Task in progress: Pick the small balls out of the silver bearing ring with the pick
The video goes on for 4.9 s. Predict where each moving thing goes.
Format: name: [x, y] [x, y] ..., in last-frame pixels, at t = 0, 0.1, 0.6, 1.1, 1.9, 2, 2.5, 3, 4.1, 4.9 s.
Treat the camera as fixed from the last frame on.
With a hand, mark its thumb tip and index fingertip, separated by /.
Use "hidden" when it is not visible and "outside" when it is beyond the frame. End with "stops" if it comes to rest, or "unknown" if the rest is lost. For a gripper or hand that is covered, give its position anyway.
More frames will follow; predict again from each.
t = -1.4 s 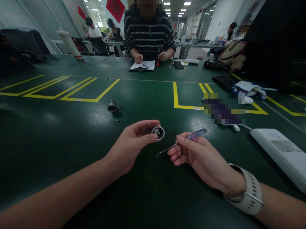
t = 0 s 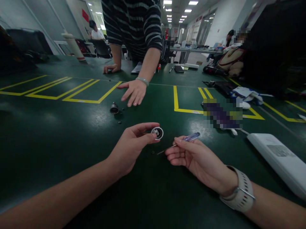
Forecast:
silver bearing ring housing: [157, 133] [157, 134] [161, 141] [163, 142] [163, 137] [164, 139] [163, 139] [163, 138] [160, 141] [155, 134]
purple-handled pick: [182, 142] [186, 139] [200, 156] [200, 159] [196, 149] [196, 148] [199, 150] [198, 151] [194, 161] [195, 149]
tiny metal ring: [157, 155] [160, 147] hidden hidden hidden hidden hidden hidden hidden hidden
left hand: [161, 133]/[160, 125] [161, 133]/[160, 125] [166, 141]/[167, 133] [168, 146]/[168, 133] [167, 146]/[165, 131] [167, 146]/[166, 132] [167, 147]/[165, 130] [167, 146]/[164, 130] [162, 139]/[163, 136] [158, 133]/[159, 127]
right hand: [174, 138]/[173, 144] [179, 134]/[177, 139] [177, 150]/[172, 148] [179, 152]/[173, 153] [180, 149]/[176, 147] [181, 148]/[177, 146] [183, 148]/[178, 147] [179, 149]/[176, 147] [175, 155]/[169, 152] [177, 146]/[173, 148]

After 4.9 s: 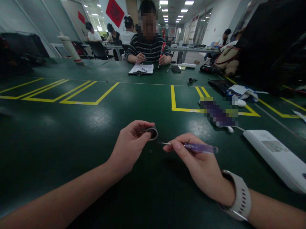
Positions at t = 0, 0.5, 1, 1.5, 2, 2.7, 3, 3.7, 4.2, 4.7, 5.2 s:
silver bearing ring housing: [152, 134] [149, 129] [148, 127] [148, 127] [148, 128] [149, 128] [148, 128] [153, 135] [152, 138] [152, 131] [153, 122]
purple-handled pick: [190, 147] [174, 153] [168, 140] [169, 145] [168, 154] [165, 147] [177, 140] [179, 156] [172, 175] [187, 142] [183, 118]
tiny metal ring: [151, 151] [151, 151] [145, 156] [144, 154] [150, 160] [147, 163] [148, 149] hidden hidden hidden hidden
left hand: [155, 132]/[155, 126] [152, 130]/[151, 122] [151, 130]/[150, 119] [151, 129]/[150, 119] [150, 130]/[150, 120] [152, 130]/[151, 121] [151, 130]/[151, 119] [157, 135]/[157, 128] [157, 137]/[158, 130] [158, 140]/[157, 125] [161, 127]/[155, 120]
right hand: [172, 145]/[169, 147] [162, 154]/[160, 159] [159, 139]/[160, 143] [156, 147]/[157, 149] [155, 156]/[154, 162] [150, 151]/[153, 155] [164, 140]/[163, 143] [164, 150]/[156, 147] [162, 162]/[153, 162] [167, 140]/[164, 141] [173, 118]/[171, 117]

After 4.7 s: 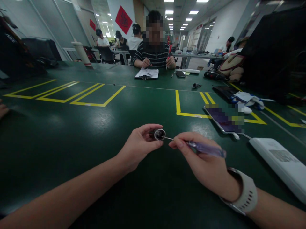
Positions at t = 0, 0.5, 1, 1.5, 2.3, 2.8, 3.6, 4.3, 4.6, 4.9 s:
silver bearing ring housing: [160, 134] [159, 125] [160, 125] stops
purple-handled pick: [195, 146] [191, 123] [185, 134] [187, 128] [187, 132] [186, 129] [186, 129] [187, 128] [186, 134] [187, 128]
left hand: [165, 143]/[164, 129] [167, 130]/[162, 123] [167, 127]/[162, 127] [165, 128]/[163, 129] [167, 128]/[162, 129] stops
right hand: [176, 144]/[173, 145] [181, 122]/[179, 122] [176, 131]/[171, 131] [180, 125]/[175, 127] [178, 129]/[172, 131] [180, 126]/[176, 129] [180, 126]/[176, 129] [181, 126]/[178, 129] [177, 130]/[173, 134] [180, 126]/[176, 128]

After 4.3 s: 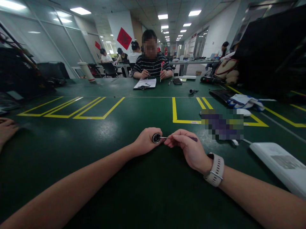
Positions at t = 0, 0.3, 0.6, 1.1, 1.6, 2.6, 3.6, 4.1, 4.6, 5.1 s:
purple-handled pick: [179, 138] [179, 144] [179, 138] [178, 144] [180, 144] stops
right hand: [173, 136]/[170, 139] [170, 140]/[165, 145] [172, 136]/[168, 139] [168, 143]/[164, 147] [170, 142]/[165, 145] [172, 140]/[167, 143] [172, 138]/[168, 140] [172, 140]/[167, 143] [175, 138]/[173, 142] [171, 140]/[168, 145]

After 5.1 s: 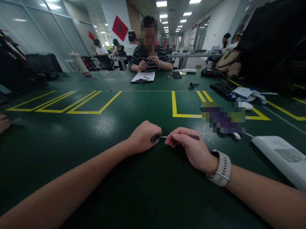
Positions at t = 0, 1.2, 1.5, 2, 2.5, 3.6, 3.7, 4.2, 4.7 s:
purple-handled pick: [180, 137] [176, 144] [176, 143] [178, 140] [177, 143] [177, 136] stops
right hand: [171, 135]/[168, 140] [165, 143]/[159, 145] [165, 143]/[157, 144] [168, 137]/[163, 142] [166, 141]/[160, 143] [170, 134]/[165, 138] [170, 134]/[165, 138] [170, 133]/[166, 138] [171, 133]/[168, 138]

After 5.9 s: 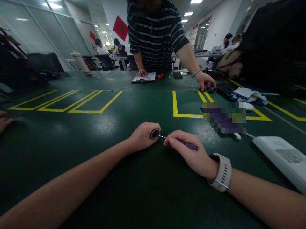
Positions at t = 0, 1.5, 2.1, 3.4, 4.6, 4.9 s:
purple-handled pick: [180, 142] [179, 143] [180, 138] [182, 135] [185, 136] [188, 132]
left hand: [158, 136]/[157, 137] [158, 136]/[157, 138] [158, 136]/[157, 138] [158, 136]/[158, 138] [159, 137]/[157, 136] [166, 140]/[161, 135]
right hand: [169, 139]/[164, 145] [168, 139]/[162, 145] [171, 134]/[166, 140] [176, 132]/[173, 139] [177, 132]/[174, 139] [181, 128]/[178, 133]

